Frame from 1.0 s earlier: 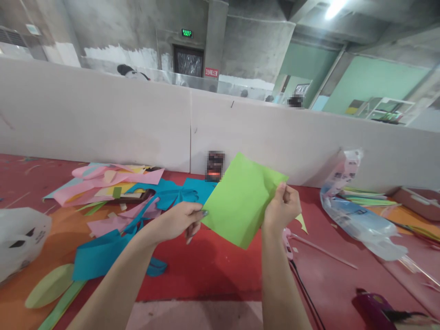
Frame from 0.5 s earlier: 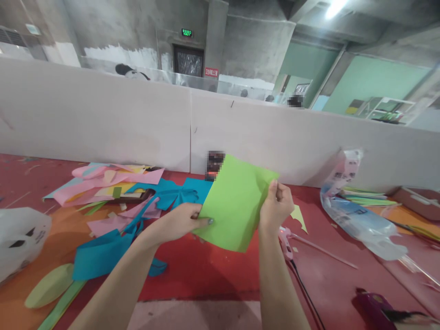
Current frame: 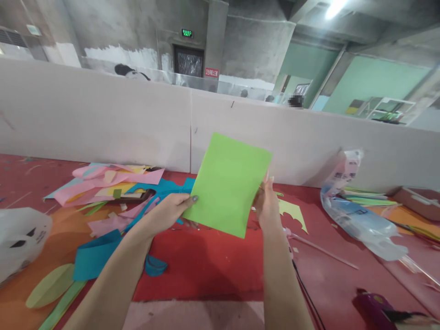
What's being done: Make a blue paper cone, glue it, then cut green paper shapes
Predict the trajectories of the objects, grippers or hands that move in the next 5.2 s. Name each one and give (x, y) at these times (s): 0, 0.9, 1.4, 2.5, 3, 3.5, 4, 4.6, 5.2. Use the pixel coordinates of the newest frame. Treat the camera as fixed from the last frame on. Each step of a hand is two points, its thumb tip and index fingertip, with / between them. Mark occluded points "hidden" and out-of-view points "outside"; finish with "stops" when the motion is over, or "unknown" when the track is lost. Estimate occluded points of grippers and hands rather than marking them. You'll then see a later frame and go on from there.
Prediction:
green paper sheet: (229, 185) (218, 214) (214, 250) (239, 219) (241, 233) (241, 231) (229, 216) (224, 210) (226, 210)
left hand: (200, 200)/(189, 213) (218, 195)/(221, 193) (191, 228)/(185, 235) (174, 251)/(180, 238) (202, 274)/(207, 256) (195, 248)/(200, 239) (193, 252)/(192, 252) (201, 259)/(197, 260) (205, 267)/(202, 261)

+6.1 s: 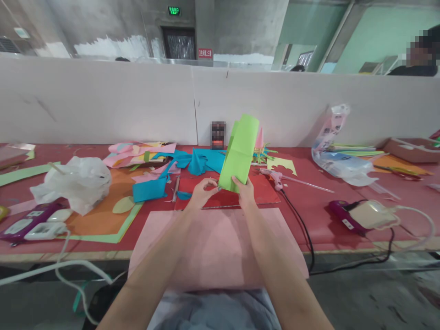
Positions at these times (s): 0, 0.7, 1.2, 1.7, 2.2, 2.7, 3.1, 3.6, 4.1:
right hand: (234, 177)/(238, 172) (231, 178)/(236, 172) (230, 179)/(234, 173) (234, 177)/(238, 172) (232, 177)/(237, 173) (231, 177)/(237, 173) (226, 179)/(227, 176) (231, 177)/(232, 173) (232, 177)/(236, 174)

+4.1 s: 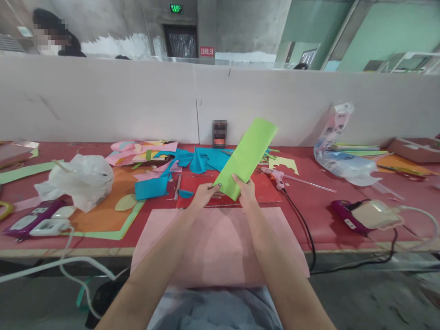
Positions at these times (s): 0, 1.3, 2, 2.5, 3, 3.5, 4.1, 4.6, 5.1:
left hand: (223, 184)/(222, 188) (222, 184)/(223, 187) (222, 184)/(223, 187) (222, 184)/(223, 188) (222, 184)/(223, 187) (220, 183)/(222, 187) (215, 183)/(217, 185) stops
right hand: (234, 176)/(238, 173) (234, 176)/(238, 173) (234, 176)/(238, 173) (233, 176)/(238, 173) (233, 176)/(238, 173) (233, 176)/(238, 173) (237, 177)/(240, 173) (243, 175)/(242, 172) (233, 178)/(233, 175)

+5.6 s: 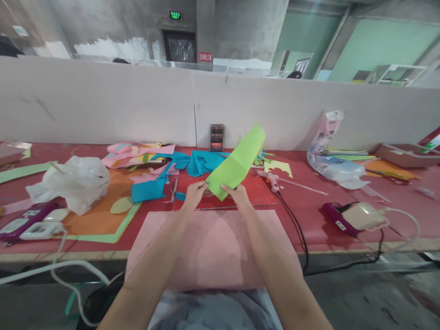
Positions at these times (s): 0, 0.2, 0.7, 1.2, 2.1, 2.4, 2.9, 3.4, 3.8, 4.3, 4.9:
green paper sheet: (236, 164) (232, 163) (226, 165) (221, 165) (246, 171) (246, 172) (248, 175) (240, 168) (237, 173) (235, 172) (233, 172)
left hand: (209, 182)/(212, 185) (207, 182)/(210, 183) (206, 181)/(209, 183) (205, 180)/(207, 182) (216, 186)/(216, 191) (216, 186)/(217, 191) (217, 188)/(218, 194) (214, 185)/(214, 190) (215, 185)/(215, 191) (215, 185)/(214, 190) (211, 183)/(212, 187)

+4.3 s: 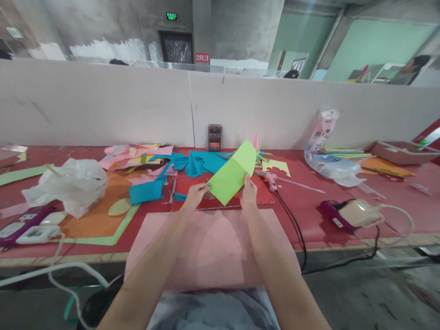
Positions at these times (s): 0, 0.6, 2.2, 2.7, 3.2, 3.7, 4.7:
green paper sheet: (233, 171) (231, 172) (222, 168) (219, 170) (220, 172) (230, 179) (221, 188)
left hand: (213, 185)/(212, 190) (209, 183)/(210, 187) (205, 181)/(206, 184) (203, 180)/(204, 182) (206, 181)/(206, 184) (213, 186)/(212, 192) (192, 206)/(193, 210)
right hand: (247, 174)/(240, 175) (238, 176)/(234, 176) unknown

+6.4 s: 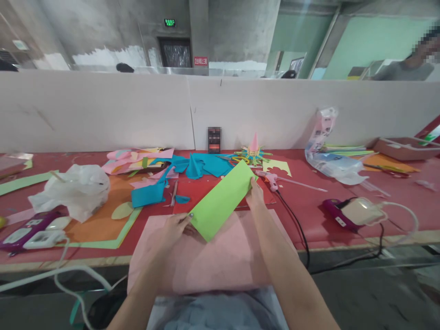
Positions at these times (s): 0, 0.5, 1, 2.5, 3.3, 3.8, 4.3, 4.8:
green paper sheet: (221, 201) (223, 202) (216, 192) (223, 201) (225, 201) (232, 164) (238, 187) (233, 188)
left hand: (194, 216)/(196, 222) (194, 216)/(195, 222) (187, 214)/(192, 218) (195, 217)/(197, 222) (193, 215)/(197, 218) (199, 192)/(207, 181) (206, 198)/(206, 188) (213, 201)/(210, 208)
right hand: (250, 176)/(249, 177) (260, 176)/(254, 175) (217, 196)/(215, 188) (254, 176)/(251, 175) (260, 178)/(255, 175) (226, 183)/(218, 182) (230, 189)/(231, 185) (227, 192)/(227, 187)

